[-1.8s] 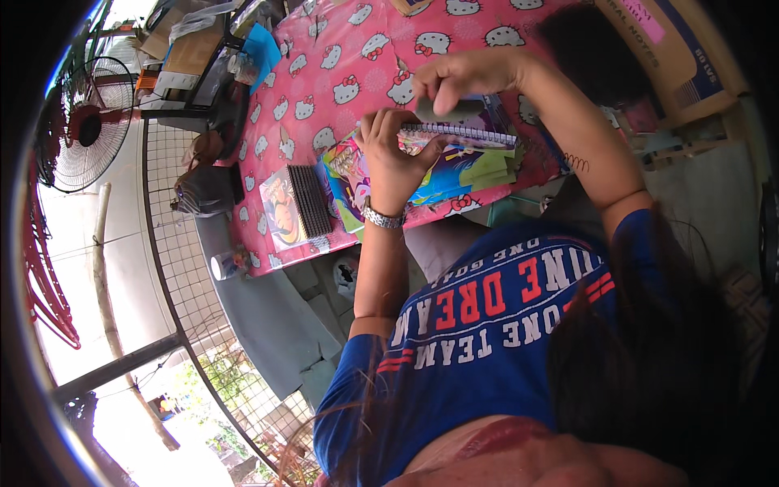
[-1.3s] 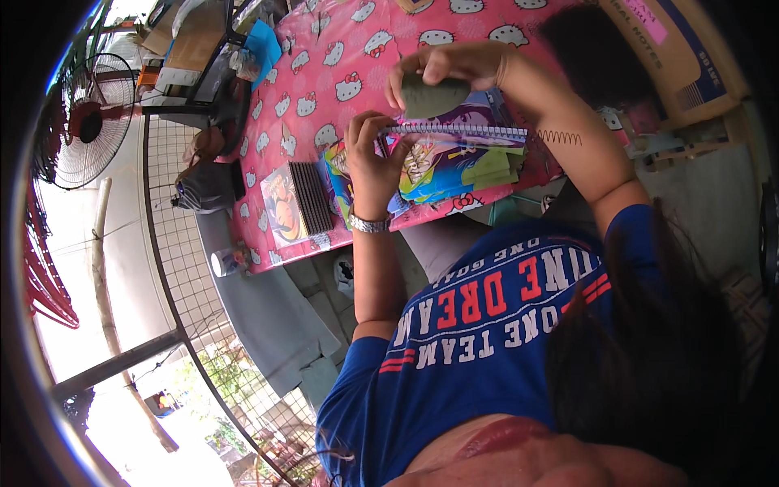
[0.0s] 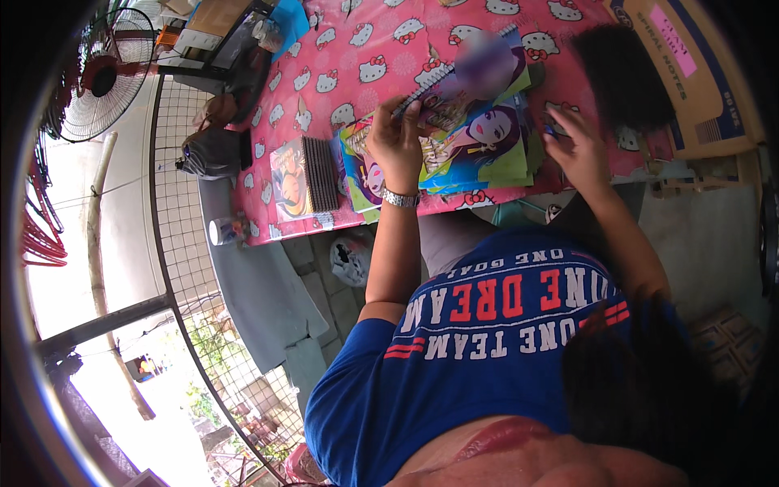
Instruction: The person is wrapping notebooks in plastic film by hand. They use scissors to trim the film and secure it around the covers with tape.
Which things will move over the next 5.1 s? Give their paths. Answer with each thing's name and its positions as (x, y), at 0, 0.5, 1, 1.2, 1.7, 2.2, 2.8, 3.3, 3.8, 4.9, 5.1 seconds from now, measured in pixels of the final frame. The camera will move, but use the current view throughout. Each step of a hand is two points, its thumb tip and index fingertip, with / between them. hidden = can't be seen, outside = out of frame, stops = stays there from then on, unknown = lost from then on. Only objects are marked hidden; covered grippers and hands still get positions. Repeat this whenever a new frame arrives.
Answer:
spiral notebook with purple-haired girl cover: (460, 83) (472, 83) (368, 139) (372, 156) (390, 149) stops
spiral notebook with purple-haired girl cover: (472, 149) (472, 149) (472, 149) (472, 149) (485, 139) (513, 123) (517, 108) (494, 109) (489, 107) (485, 119) (488, 120)
dark green grip pad: (532, 75) (532, 75) (532, 75) (532, 75) (532, 75) (532, 75) (532, 75) (532, 75) (518, 74) (514, 104) (508, 104)
blue-handled cutting pliers: (554, 128) (430, 126) (561, 121) (575, 140) stops
black wire spiral coil: hidden hidden hidden hidden hidden (601, 57) (579, 117) (576, 133) (555, 130) (554, 157) (549, 152)
left hand: (414, 105)/(403, 98) (408, 116)/(408, 107) (335, 179)/(330, 171) (351, 189)/(340, 184) (476, 99)/(475, 91) (452, 113)/(463, 98) (483, 118)/(475, 106) (494, 123)/(490, 102) (495, 130)/(494, 115) (493, 143)/(469, 117) (492, 141)/(466, 113)
right hand: (548, 141)/(549, 114) (443, 144)/(427, 114) (552, 128)/(552, 105) (584, 96)/(590, 82) (595, 69)/(594, 63) (596, 56)/(588, 40) (534, 101)/(521, 91) (539, 117)/(517, 90) (509, 62)/(521, 52) (526, 130)/(495, 111) (533, 129)/(494, 113)

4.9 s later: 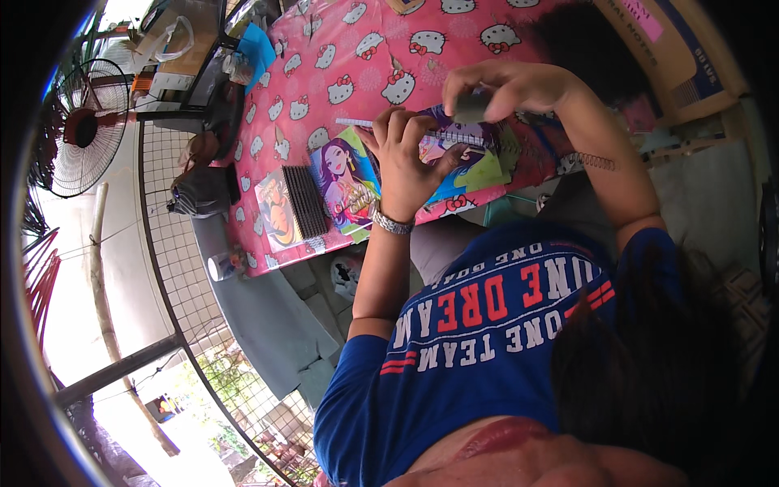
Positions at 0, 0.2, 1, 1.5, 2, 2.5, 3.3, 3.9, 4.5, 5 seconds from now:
spiral notebook with purple-haired girl cover: (424, 134) (425, 134) (433, 139) (433, 138) (435, 136) (438, 135) (417, 93) (428, 90) (343, 182) (334, 178)
spiral notebook with purple-haired girl cover: (463, 168) (463, 168) (463, 168) (463, 168) (463, 168) (463, 168) (463, 168) (463, 168) (463, 168) (434, 140)
dark green grip pad: (472, 105) (463, 106) (427, 112) (424, 106) (417, 93) (405, 101) (465, 64) stops
blue-handled cutting pliers: (542, 131) (542, 131) (542, 131) hidden hidden hidden (538, 122) (387, 161) (518, 110) (533, 131)
black wire spiral coil: (523, 150) (517, 146) (498, 129) (479, 127) (477, 129) (462, 123) (398, 70) (413, 81) hidden hidden
left hand: (461, 146)/(432, 124) (460, 144)/(429, 121) (427, 135)/(402, 119) (430, 136)/(399, 119) (415, 135)/(386, 122) (397, 132)/(381, 124) (367, 127)/(362, 121) (386, 146)/(378, 132) (319, 135)/(316, 125) (435, 113)/(432, 103)
right hand: (489, 128)/(457, 113) (494, 126)/(454, 116) (455, 116)/(418, 118) (445, 115)/(414, 112) (424, 104)/(395, 106) (410, 104)/(385, 112) (536, 133)/(540, 109) (414, 169)/(400, 141) (525, 106)/(526, 91) (542, 38)/(540, 29)

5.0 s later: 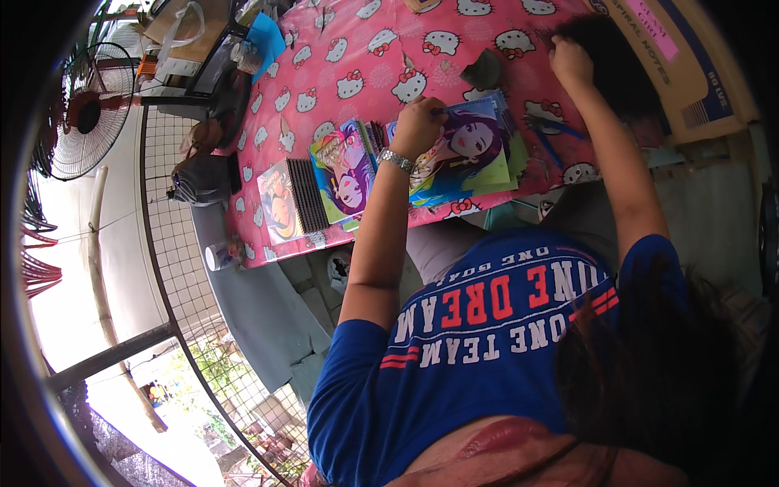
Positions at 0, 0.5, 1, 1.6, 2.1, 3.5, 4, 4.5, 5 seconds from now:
spiral notebook with purple-haired girl cover: (450, 149) (433, 135) (428, 128) (407, 136) (425, 141) (432, 151) (385, 176) (394, 170) (391, 191)
dark green grip pad: (481, 71) (481, 71) (481, 71) (475, 75) (493, 118) (458, 94) (441, 88) (447, 91) (448, 111)
black wire spiral coil: (562, 46) (539, 106) (543, 118) (527, 129) (524, 148) (526, 133) (476, 97) (479, 101) (489, 125)
left hand: (445, 117)/(442, 106) (414, 134)/(413, 118) (431, 124)/(418, 114) (460, 133)/(457, 120) (455, 147)/(437, 132) (405, 131)/(374, 94) outside outside (408, 139)/(393, 118)
right hand: (555, 48)/(554, 38) (504, 102)/(488, 94) (504, 113)/(487, 106) (476, 95)/(465, 85) (507, 124)/(462, 113) (465, 98)/(443, 94) (457, 87)/(428, 94) (462, 95)/(432, 99) (462, 117)/(432, 115)

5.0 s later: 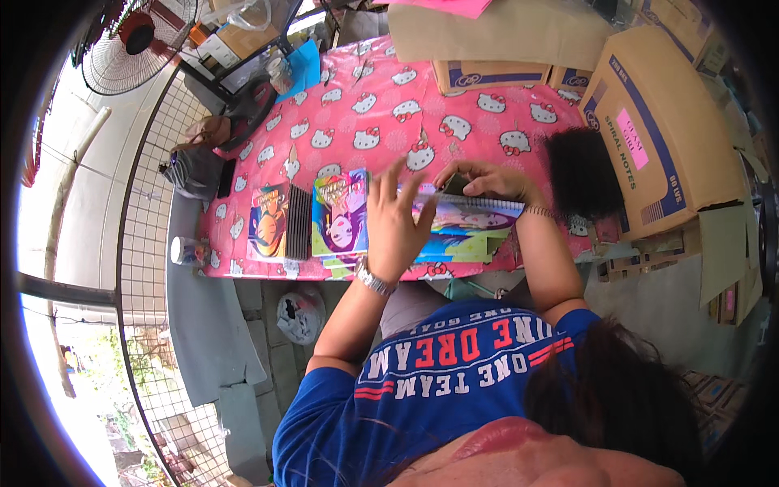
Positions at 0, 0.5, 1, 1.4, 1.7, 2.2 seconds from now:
spiral notebook with purple-haired girl cover: (453, 213) (492, 209) (453, 210) (457, 212) (463, 217) (458, 211)
black wire spiral coil: (487, 203) (498, 199) (475, 193) (482, 196) (521, 205) (475, 195)
left hand: (422, 198)/(419, 177) (428, 253)/(457, 219) (349, 108)/(405, 63) (427, 126)/(453, 121) (415, 155)/(496, 152) (596, 272)/(588, 265)

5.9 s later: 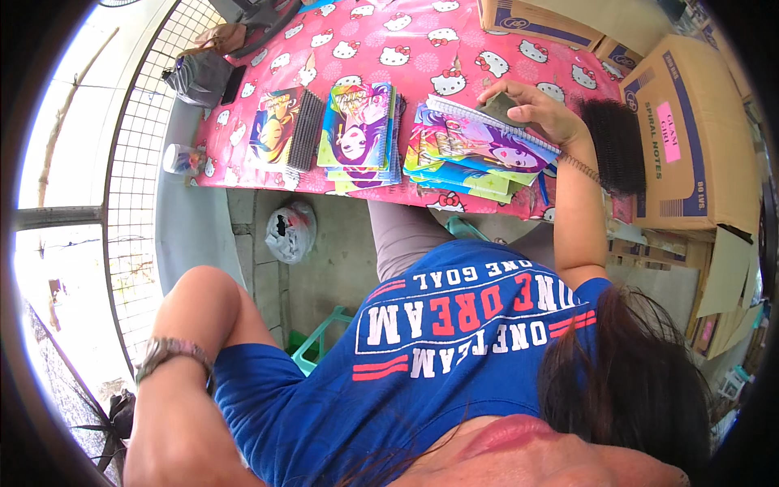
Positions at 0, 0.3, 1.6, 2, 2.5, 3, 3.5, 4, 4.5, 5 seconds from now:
spiral notebook with purple-haired girl cover: (487, 136) (498, 131) (497, 150) (494, 153) (494, 157) (498, 160) (499, 135) (484, 109) (482, 106) (495, 116)
dark green grip pad: (499, 107) (509, 107) (532, 129) (515, 136) (516, 130) (497, 118) (541, 101) (546, 106) stops
blue-handled cutting pliers: (543, 185) (543, 185) (543, 185) (543, 185) (543, 185) (543, 185) (543, 185) (545, 167) (472, 157) (459, 156)
black wire spiral coil: (514, 131) (525, 138) (535, 160) (526, 171) (519, 172) (513, 167) (492, 122) (468, 91) (477, 95) (481, 109)
right hand: (507, 115)/(483, 103) (506, 119)/(483, 105) (523, 145)/(498, 134) (519, 156)/(496, 144) (502, 152)/(481, 136) (490, 137)/(464, 125) (527, 103)/(537, 90) (540, 175)/(553, 155) (476, 183)/(478, 146) (463, 174)/(465, 139)

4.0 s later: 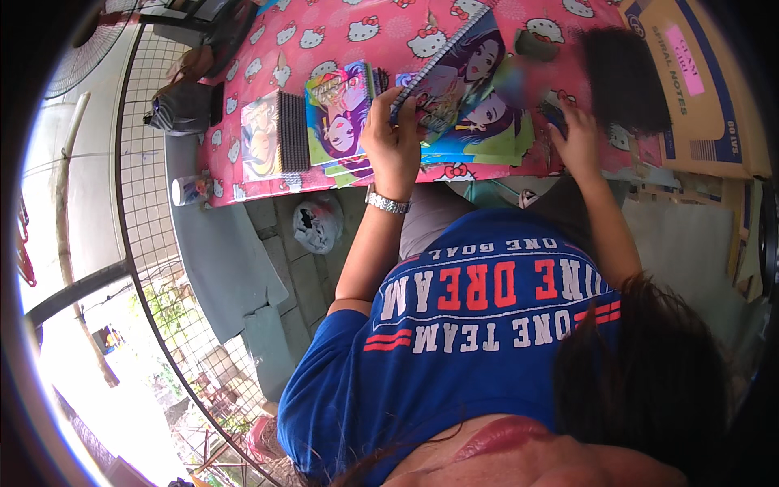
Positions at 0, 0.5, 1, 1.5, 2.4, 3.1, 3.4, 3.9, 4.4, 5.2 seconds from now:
spiral notebook with purple-haired girl cover: (453, 75) (450, 73) (471, 79) (408, 84) (356, 109) stops
spiral notebook with purple-haired girl cover: (469, 128) (469, 128) (469, 128) (469, 128) (474, 112) (469, 88) (470, 88) (456, 83) (460, 83) (471, 98)
dark green grip pad: (536, 46) (536, 46) (536, 46) (536, 46) (536, 46) (536, 46) (536, 46) (536, 46) (536, 46) (533, 100)
blue-handled cutting pliers: (554, 117) (457, 131) (445, 132) (511, 109) (554, 129) hidden hidden hidden hidden hidden
black wire spiral coil: (443, 52) (453, 54) (464, 69) (370, 64) hidden hidden hidden hidden hidden hidden
black wire spiral coil: hidden hidden hidden hidden (599, 70) (566, 115) (564, 121) (562, 115) (565, 117) (554, 139)
left hand: (409, 101)/(400, 92) (418, 96)/(408, 95) (417, 115)/(415, 104) (351, 113)/(346, 105) (471, 86)/(471, 74) (484, 107)/(477, 91) (484, 105)/(473, 91) (494, 102)/(495, 88) (497, 110)/(502, 88) (491, 131)/(474, 109)
right hand: (552, 124)/(562, 99) (472, 156)/(464, 115) (455, 149)/(446, 111) (502, 125)/(499, 99) (591, 70)/(595, 67) (528, 103)/(516, 88) (525, 109)/(515, 93) (530, 105)/(519, 90) (524, 109)/(521, 84) (542, 103)/(512, 90)

